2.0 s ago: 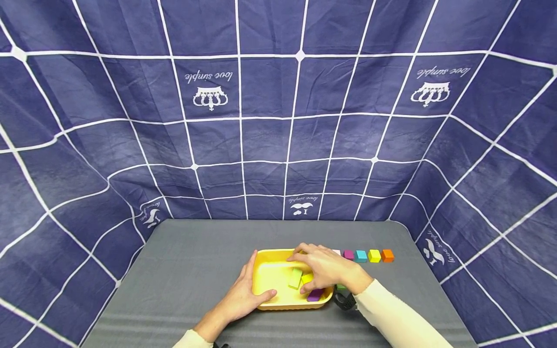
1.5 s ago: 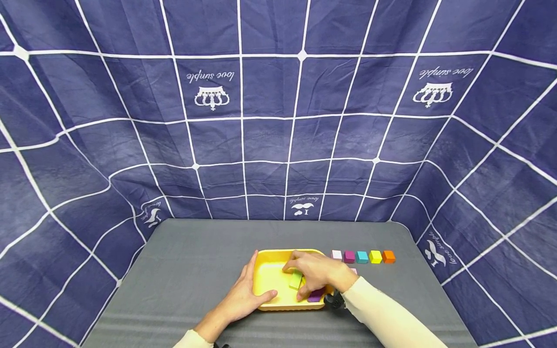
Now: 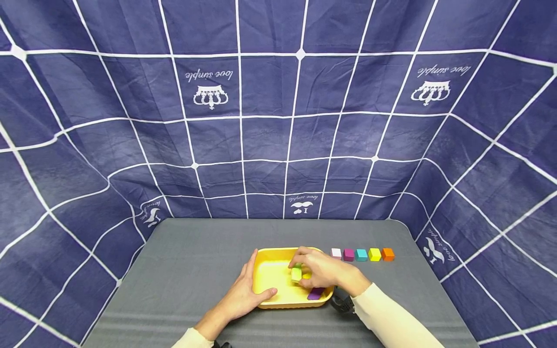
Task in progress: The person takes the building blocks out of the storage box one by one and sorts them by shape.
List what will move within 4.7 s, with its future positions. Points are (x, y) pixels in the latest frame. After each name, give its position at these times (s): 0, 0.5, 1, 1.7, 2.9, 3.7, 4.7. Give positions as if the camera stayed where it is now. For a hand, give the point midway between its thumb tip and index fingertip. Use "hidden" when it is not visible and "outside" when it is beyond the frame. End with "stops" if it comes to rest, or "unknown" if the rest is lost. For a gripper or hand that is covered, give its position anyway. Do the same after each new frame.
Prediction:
light yellow-green rectangular block: (297, 275) (305, 269) (317, 263) (338, 261) (363, 270) stops
left hand: (263, 273) (263, 273) (262, 268) (266, 259) stops
right hand: (292, 280) (300, 274) (314, 267) (336, 263) (363, 275) (366, 283) (363, 275)

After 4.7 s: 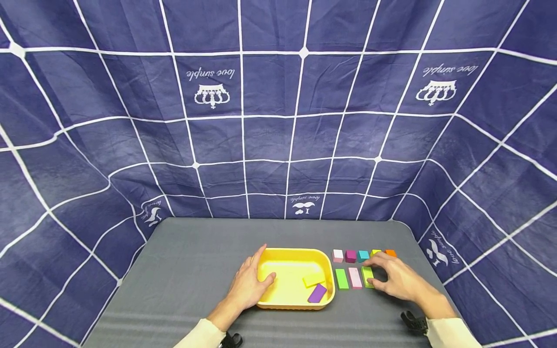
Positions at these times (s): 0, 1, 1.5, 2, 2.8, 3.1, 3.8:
yellow rectangular block: (314, 279) (314, 279) (314, 279) (314, 279) (308, 280) (308, 280) (303, 274)
right hand: (365, 277) (334, 275) (313, 279) (302, 284) (304, 290) (304, 288) (296, 277)

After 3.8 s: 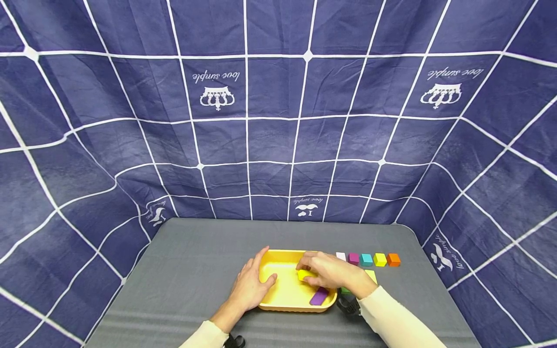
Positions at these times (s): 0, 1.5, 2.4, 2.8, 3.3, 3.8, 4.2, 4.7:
yellow rectangular block: (305, 276) (308, 270) (316, 268) (325, 267) (338, 266) (352, 268) (365, 270) (377, 274)
right hand: (299, 279) (302, 274) (312, 275) (321, 273) (335, 272) (348, 273) (360, 275) (373, 280)

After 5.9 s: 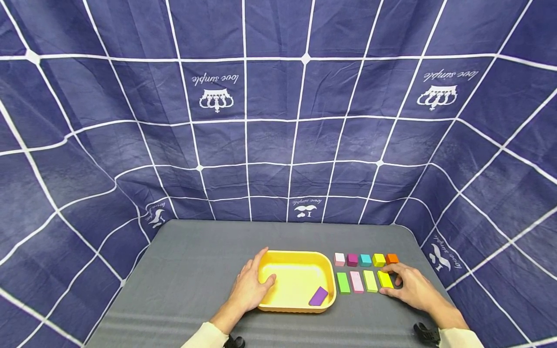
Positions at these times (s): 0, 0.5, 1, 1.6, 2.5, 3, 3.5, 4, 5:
purple rectangular block: (319, 296) (319, 296) (319, 296) (319, 296) (319, 296) (319, 296) (319, 296) (317, 296) (301, 284)
right hand: (379, 286) (379, 286) (379, 276) (362, 271) (327, 268) (316, 276) (306, 289) (310, 296) (296, 290)

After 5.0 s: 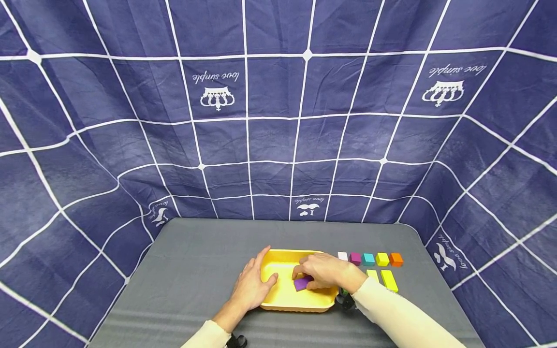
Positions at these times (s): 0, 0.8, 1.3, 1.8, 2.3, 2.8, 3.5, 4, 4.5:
purple rectangular block: (303, 283) (302, 277) (300, 274) (303, 270) (310, 266) (320, 265) (334, 263) (347, 263) (365, 264)
right hand: (298, 289) (295, 283) (297, 279) (299, 277) (306, 273) (317, 272) (330, 269) (343, 268) (362, 269)

